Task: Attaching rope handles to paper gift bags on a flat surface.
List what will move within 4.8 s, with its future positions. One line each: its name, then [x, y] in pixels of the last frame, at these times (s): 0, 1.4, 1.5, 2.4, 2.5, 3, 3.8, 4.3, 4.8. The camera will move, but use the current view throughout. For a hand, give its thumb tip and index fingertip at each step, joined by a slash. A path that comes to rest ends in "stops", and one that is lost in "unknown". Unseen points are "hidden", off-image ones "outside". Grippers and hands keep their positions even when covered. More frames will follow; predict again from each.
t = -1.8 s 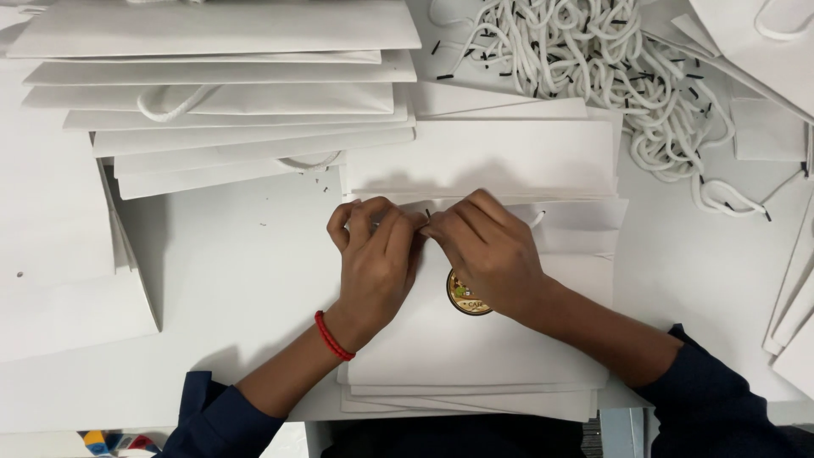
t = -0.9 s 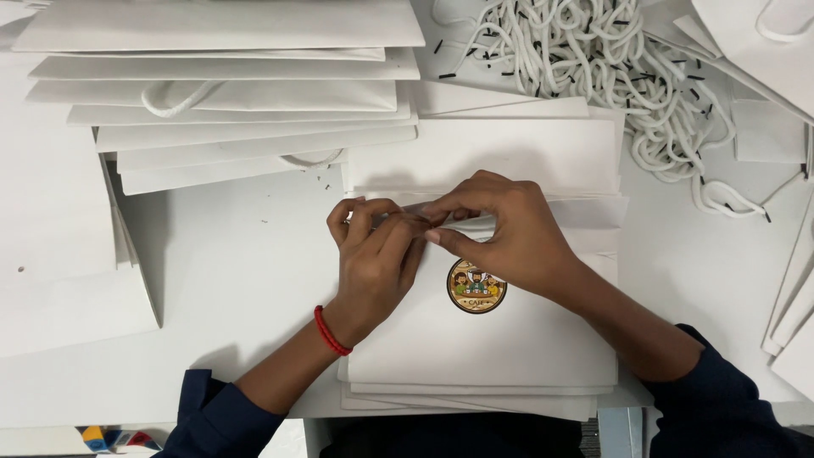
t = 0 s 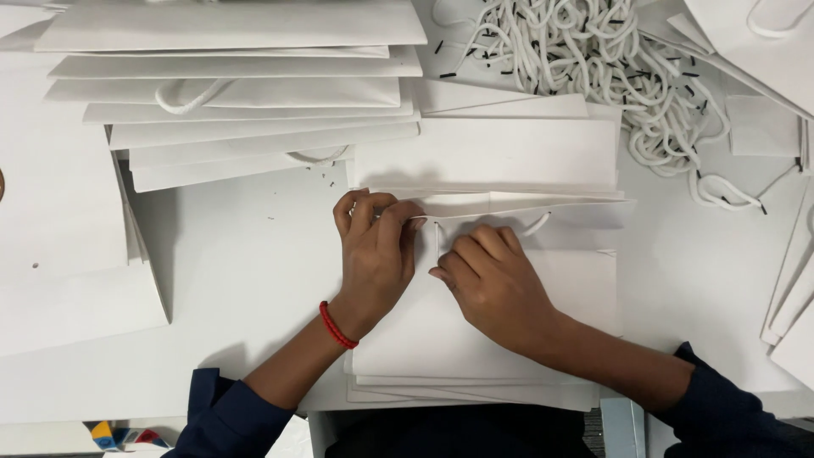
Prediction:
white paper gift bag with round logo: [483, 286] [525, 223] [540, 232] [515, 277] [513, 281] [493, 285] stops
white rope handle with black tips: [490, 248] [562, 188] [571, 201] [552, 154] [556, 147] [535, 145] stops
white rope handle with black tips: hidden hidden hidden hidden hidden [667, 113] [695, 229] [701, 255] [562, 304]
loose white rope with black tips: hidden hidden hidden hidden hidden hidden [692, 253] [724, 219] [724, 219]
left hand: [415, 215]/[416, 210] [512, 344]/[529, 310] [516, 350]/[531, 316] [515, 227]/[523, 219] [545, 230]/[512, 214] [529, 224]/[482, 222] [530, 226]/[492, 226] [527, 231]/[511, 217] [529, 234]/[512, 217]
right hand: [436, 273]/[450, 266] [595, 328]/[562, 260] [609, 341]/[576, 279] [716, 141]/[696, 135] [693, 121]/[681, 110] [679, 145]/[687, 142] [752, 232]/[763, 229] [809, 207]/[797, 225] [576, 252]/[575, 242]

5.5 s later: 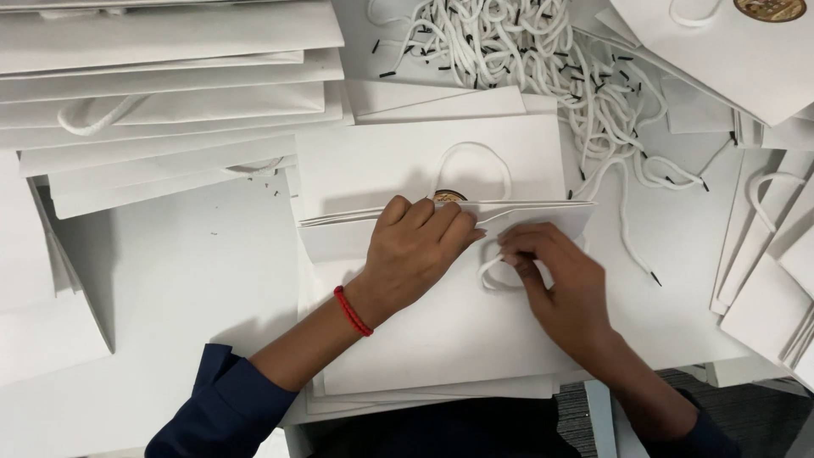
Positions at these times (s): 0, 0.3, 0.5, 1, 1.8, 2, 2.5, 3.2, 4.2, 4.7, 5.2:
white paper gift bag with round logo: [445, 282] [446, 283] [448, 284] [450, 282] [448, 280] [450, 280] [449, 281] [450, 282] [435, 225] stops
white rope handle with black tips: [472, 144] [471, 143] [472, 143] [471, 144] [470, 142] [470, 146] [468, 148] [470, 149] [452, 193] stops
white rope handle with black tips: [490, 277] [494, 271] [494, 272] [505, 282] [510, 273] [511, 275] [517, 279] [513, 277] [537, 362] [548, 322] [512, 318]
left hand: [480, 231]/[459, 222] [480, 232]/[457, 226] [479, 234]/[460, 229] [472, 235]/[476, 237] [478, 236]/[476, 240] [477, 237]/[475, 239] [476, 234]/[478, 237] [479, 234]/[476, 237] [512, 384]/[540, 327] [453, 364]/[462, 348] [373, 319]/[381, 302]
right hand: [510, 263]/[504, 249] [518, 238]/[515, 229] [516, 233]/[518, 229] [510, 226]/[510, 205] [510, 241]/[503, 219] [518, 246]/[506, 220] [525, 229]/[527, 213] [534, 254]/[535, 243] [574, 364]/[592, 358] [673, 278]/[658, 285] [596, 285]/[588, 279]

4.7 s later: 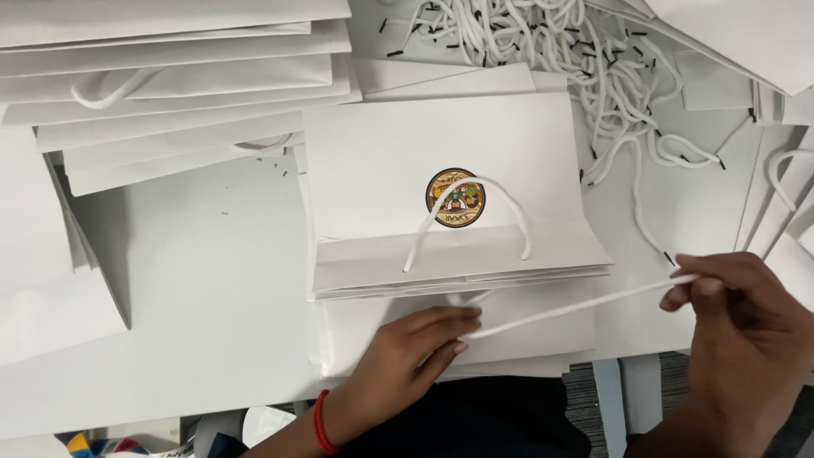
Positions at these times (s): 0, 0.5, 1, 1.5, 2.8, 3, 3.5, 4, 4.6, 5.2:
white paper gift bag with round logo: [452, 210] [450, 204] [465, 258] [457, 251] [460, 254] [462, 253] [465, 253] [470, 246] [468, 192] [521, 189]
white rope handle with black tips: [471, 178] [468, 175] [497, 135] [486, 107] [486, 120] [487, 121] [491, 122] [493, 123] [480, 171] [521, 172]
white rope handle with black tips: [566, 309] [527, 304] [462, 259] [444, 241] [451, 238] [452, 239] [455, 242] [476, 233] [434, 323] [460, 346]
left hand: [467, 351]/[476, 334] [384, 303]/[393, 287] [392, 198]/[403, 185] [392, 176]/[394, 174] [411, 202]/[405, 196] [415, 206]/[409, 203] [414, 208]/[408, 208] [410, 206]/[407, 205] [403, 272]/[393, 268] [389, 287]/[366, 244]
right hand: [701, 266]/[683, 273] [617, 272]/[610, 266] [475, 262]/[453, 250] [417, 194]/[409, 181] [421, 204]/[428, 188] [433, 201]/[425, 199] [426, 208]/[432, 200] [418, 249]/[434, 246] [606, 202]/[620, 179] [657, 271]/[688, 216]

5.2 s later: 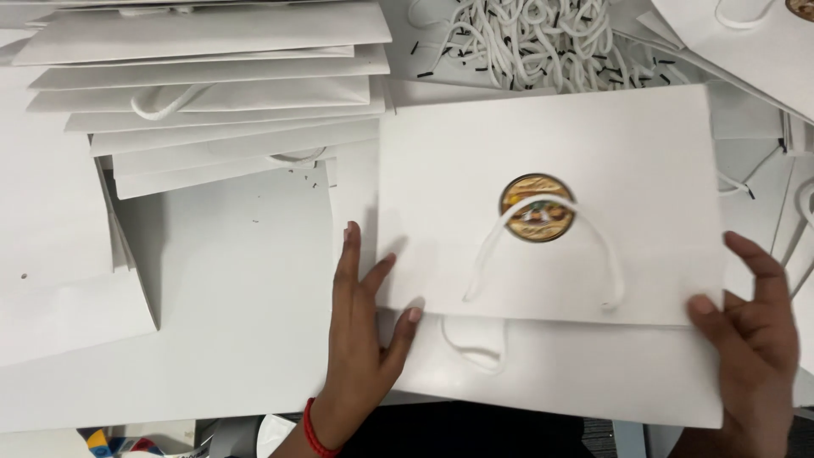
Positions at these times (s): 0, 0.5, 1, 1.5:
white paper gift bag with round logo: [544, 214] [611, 21] [204, 17] [204, 17]
white rope handle with black tips: [481, 364] [442, 194] outside hidden
left hand: [416, 301]/[396, 260] [392, 288]/[369, 248] [401, 291]/[386, 253] [444, 308]/[439, 252]
right hand: [679, 299]/[710, 246] [657, 19]/[638, 24] outside [497, 268]/[485, 229]

